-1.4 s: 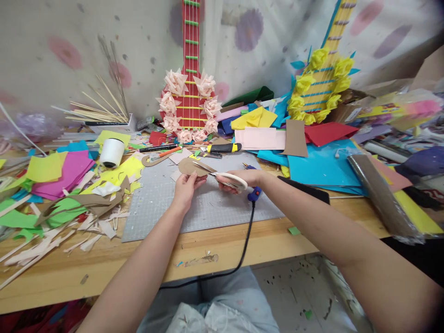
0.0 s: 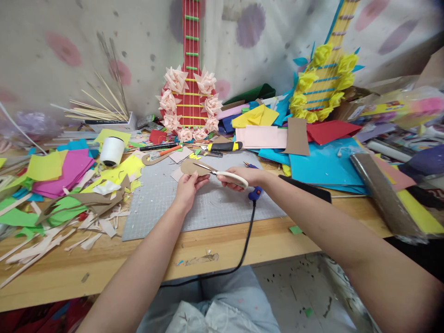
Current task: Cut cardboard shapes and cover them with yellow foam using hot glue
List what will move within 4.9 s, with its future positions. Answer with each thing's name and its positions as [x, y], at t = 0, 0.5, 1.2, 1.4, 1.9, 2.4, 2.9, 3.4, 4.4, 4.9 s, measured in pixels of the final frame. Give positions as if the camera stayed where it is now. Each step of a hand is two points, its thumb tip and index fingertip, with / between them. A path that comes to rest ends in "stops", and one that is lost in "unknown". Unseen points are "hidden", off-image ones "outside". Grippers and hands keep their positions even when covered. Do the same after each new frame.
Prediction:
right hand: [216, 180]/[226, 186] [216, 179]/[225, 187] [212, 173]/[216, 185] [211, 174]/[216, 185] [210, 173]/[219, 183] [211, 174]/[220, 184] [211, 169]/[216, 183] [208, 179]/[216, 186] [209, 178]/[216, 183] [209, 179]/[219, 180]

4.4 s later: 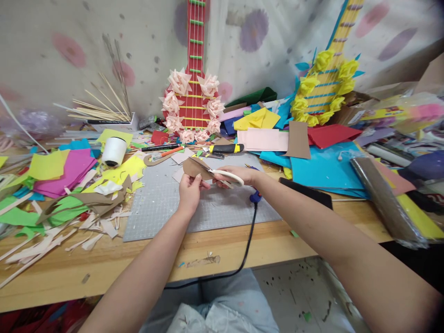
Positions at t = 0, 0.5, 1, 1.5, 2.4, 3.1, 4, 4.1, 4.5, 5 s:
white-handled scissors: [218, 172] [219, 172] [221, 173] [223, 174] [225, 175] [229, 173] [231, 174] [231, 174] [227, 173] [225, 171]
brown cardboard piece: [196, 169] [200, 171] [202, 172] [204, 174] [207, 176] [209, 177] [207, 180] [206, 180] stops
left hand: [201, 174]/[200, 174] [207, 174]/[203, 176] [209, 176]/[205, 177] [209, 177]/[206, 178] [215, 179]/[210, 179] [214, 182]/[211, 179] [211, 184]/[209, 181] [210, 184]/[209, 181] [211, 184]/[210, 179] [208, 184]/[205, 180]
right hand: [212, 179]/[218, 184] [212, 181]/[221, 182] [213, 183]/[220, 181] [215, 182]/[223, 183] [217, 183]/[225, 183] [222, 181]/[232, 183] [225, 179]/[234, 184] [225, 178]/[234, 185] [221, 176]/[229, 184] [218, 176]/[228, 182]

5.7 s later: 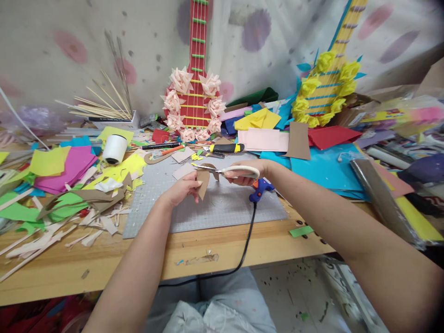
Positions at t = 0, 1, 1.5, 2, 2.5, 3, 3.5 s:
white-handled scissors: [228, 170] [221, 168] [226, 168] [234, 168] [240, 171] [237, 173] [234, 176]
brown cardboard piece: [203, 180] [201, 167] [202, 166] [206, 165] [209, 168] [208, 169] [207, 172]
left hand: [204, 184]/[207, 180] [203, 166]/[198, 174] [205, 167]/[199, 173] [209, 167]/[202, 171] [210, 169]/[204, 172] [210, 170]/[204, 173] [206, 173]/[203, 174]
right hand: [223, 177]/[231, 181] [215, 163]/[219, 180] [220, 166]/[225, 178] [229, 166]/[235, 180] [234, 172]/[239, 183] [232, 175]/[236, 184] [228, 181]/[236, 187]

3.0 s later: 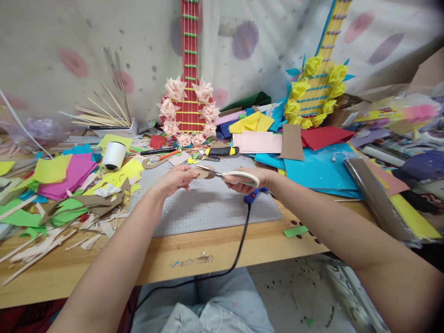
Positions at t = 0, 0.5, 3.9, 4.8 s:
white-handled scissors: [229, 176] [226, 179] [217, 170] [219, 170]
brown cardboard piece: [201, 173] [200, 175] [198, 185] [195, 173]
right hand: [223, 178]/[229, 186] [220, 183]/[229, 189] [205, 181]/[215, 173] [204, 177]/[215, 171]

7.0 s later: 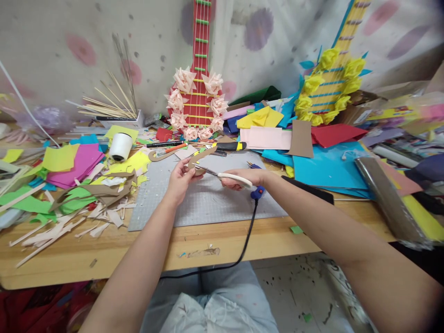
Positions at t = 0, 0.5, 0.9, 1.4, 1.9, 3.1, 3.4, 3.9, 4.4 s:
white-handled scissors: [224, 176] [223, 176] [224, 177] [221, 163] [227, 165] [223, 166] [234, 165] stops
brown cardboard piece: [196, 162] [196, 163] [195, 161] [194, 167] [203, 172] [202, 173] [212, 171] stops
left hand: [198, 169]/[192, 160] [197, 168]/[191, 158] [195, 167]/[188, 159] [202, 175]/[202, 170] [206, 173]/[202, 175] [210, 176]/[207, 176] [207, 176]/[205, 175] [182, 162]/[179, 162] [168, 160]/[166, 156]
right hand: [220, 183]/[228, 185] [217, 185]/[228, 185] [220, 184]/[230, 186] [206, 168]/[215, 165] [213, 174]/[222, 168] [214, 174]/[218, 170] [223, 168]/[227, 165] stops

